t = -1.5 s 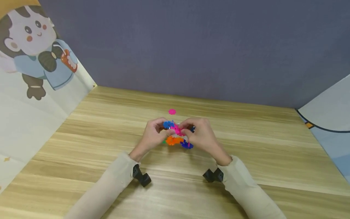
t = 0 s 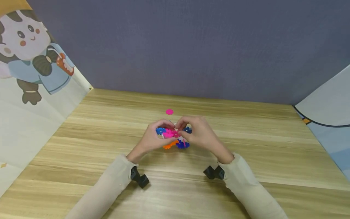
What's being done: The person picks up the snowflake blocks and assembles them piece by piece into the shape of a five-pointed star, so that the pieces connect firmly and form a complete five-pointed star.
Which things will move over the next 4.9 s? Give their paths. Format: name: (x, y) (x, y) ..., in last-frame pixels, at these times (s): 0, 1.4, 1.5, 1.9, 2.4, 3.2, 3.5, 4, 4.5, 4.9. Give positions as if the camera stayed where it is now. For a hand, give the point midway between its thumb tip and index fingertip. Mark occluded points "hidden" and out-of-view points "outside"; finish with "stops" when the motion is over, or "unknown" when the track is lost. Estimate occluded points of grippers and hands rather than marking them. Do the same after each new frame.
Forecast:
multicolored snowflake block star assembly: (174, 137) (174, 134) (173, 133) (174, 132) (174, 134) (178, 136) (180, 136) stops
red, white and blue snowflake block cluster: hidden (172, 122) (172, 122) (173, 122) (179, 125) (191, 119) (193, 121) (193, 125) (193, 126) (194, 123)
right hand: (178, 132) (178, 117) (177, 117) (173, 123) (182, 123) (193, 116) (196, 118) (196, 122) stops

